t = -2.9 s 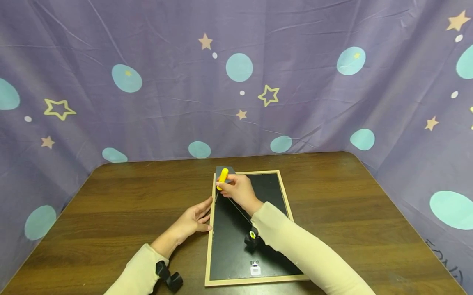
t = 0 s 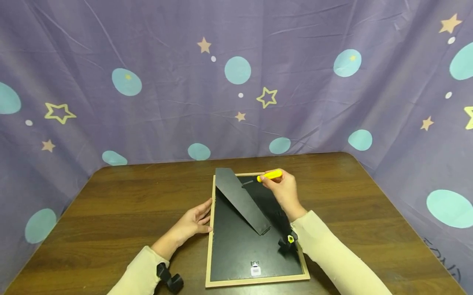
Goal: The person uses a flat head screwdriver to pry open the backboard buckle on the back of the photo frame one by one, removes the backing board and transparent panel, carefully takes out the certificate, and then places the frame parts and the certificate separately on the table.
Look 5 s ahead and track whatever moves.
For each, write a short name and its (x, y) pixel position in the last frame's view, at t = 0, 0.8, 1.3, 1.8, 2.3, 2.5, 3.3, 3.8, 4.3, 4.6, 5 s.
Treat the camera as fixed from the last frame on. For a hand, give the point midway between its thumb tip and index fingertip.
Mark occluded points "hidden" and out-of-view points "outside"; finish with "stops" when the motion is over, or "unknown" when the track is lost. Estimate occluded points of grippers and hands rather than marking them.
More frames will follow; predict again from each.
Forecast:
yellow-handled flat head screwdriver: (263, 178) (278, 184) (273, 187) (277, 185) (279, 186) (279, 186) (277, 185) (278, 187) (280, 187) (279, 187) (275, 186)
right hand: (258, 176) (274, 184) (271, 188) (275, 188) (277, 189) (277, 189) (274, 189) (274, 190) (277, 191) (275, 191) (269, 190)

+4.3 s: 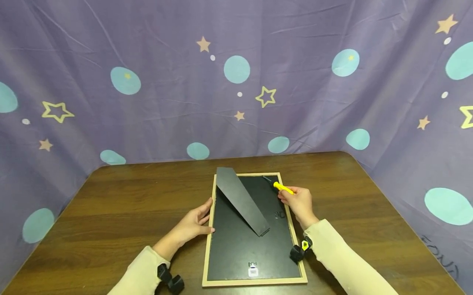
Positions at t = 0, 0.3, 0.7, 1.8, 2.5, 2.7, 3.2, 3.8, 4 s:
yellow-handled flat head screwdriver: (279, 186) (278, 186) (274, 185) (274, 172) (272, 166) (271, 165) (268, 161) stops
right hand: (276, 189) (274, 190) (268, 189) (267, 170) (264, 166) (263, 165) (260, 162) stops

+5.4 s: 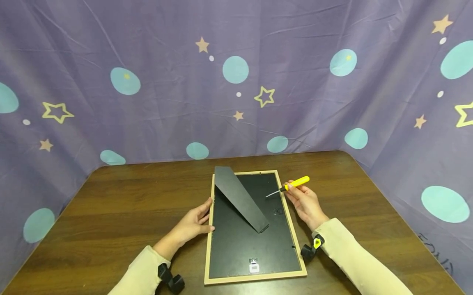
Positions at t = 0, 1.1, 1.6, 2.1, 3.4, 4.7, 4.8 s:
yellow-handled flat head screwdriver: (289, 186) (284, 194) (280, 192) (284, 196) (300, 233) (313, 207) (319, 215)
left hand: (208, 214) (208, 217) (208, 224) (196, 205) (202, 182) (187, 202) (189, 200)
right hand: (284, 185) (277, 192) (273, 190) (278, 194) (296, 230) (308, 205) (314, 213)

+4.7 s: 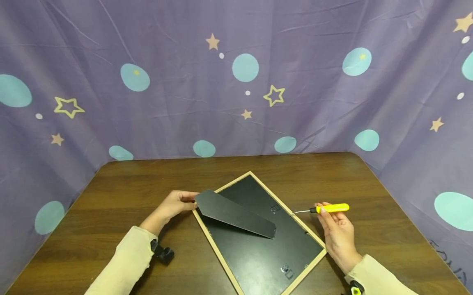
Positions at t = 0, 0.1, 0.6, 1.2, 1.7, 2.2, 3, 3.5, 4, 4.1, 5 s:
yellow-handled flat head screwdriver: (321, 209) (328, 218) (334, 237) (327, 233) (323, 198) (311, 176) (305, 175) (315, 187) (309, 194) (309, 194) (311, 187)
wooden photo frame with black backing: (254, 227) (254, 227) (255, 227) (252, 224) (258, 219) (263, 217) (258, 218) stops
left hand: (194, 200) (195, 198) (197, 196) (196, 196) (195, 203) (196, 224) (194, 211) (206, 191) (205, 194) (204, 196) (202, 199)
right hand: (317, 207) (323, 215) (330, 232) (325, 229) (320, 195) (308, 174) (302, 172) (311, 184) (306, 192) (305, 191) (308, 185)

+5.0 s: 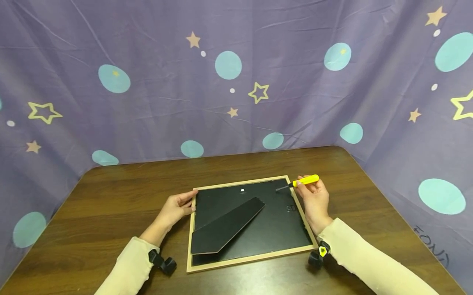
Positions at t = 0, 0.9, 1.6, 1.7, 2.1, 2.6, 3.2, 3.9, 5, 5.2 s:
yellow-handled flat head screwdriver: (298, 183) (291, 192) (291, 191) (291, 191) (291, 192) (291, 192) (293, 193) (291, 193) stops
right hand: (295, 180) (289, 194) (287, 194) (287, 195) (288, 196) (285, 193) (286, 194) (285, 194) (282, 192) (282, 190)

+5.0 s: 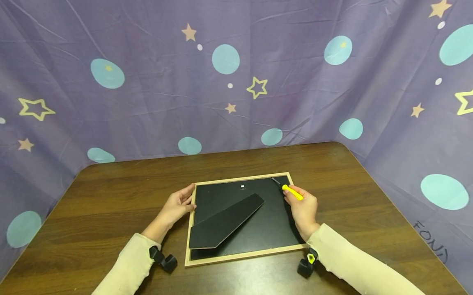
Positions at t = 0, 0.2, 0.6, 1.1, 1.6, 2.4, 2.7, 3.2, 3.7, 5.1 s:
right hand: (281, 189) (281, 188) (281, 185) (280, 182) (278, 183) (277, 188) (275, 187) (274, 186) (274, 185) (284, 199)

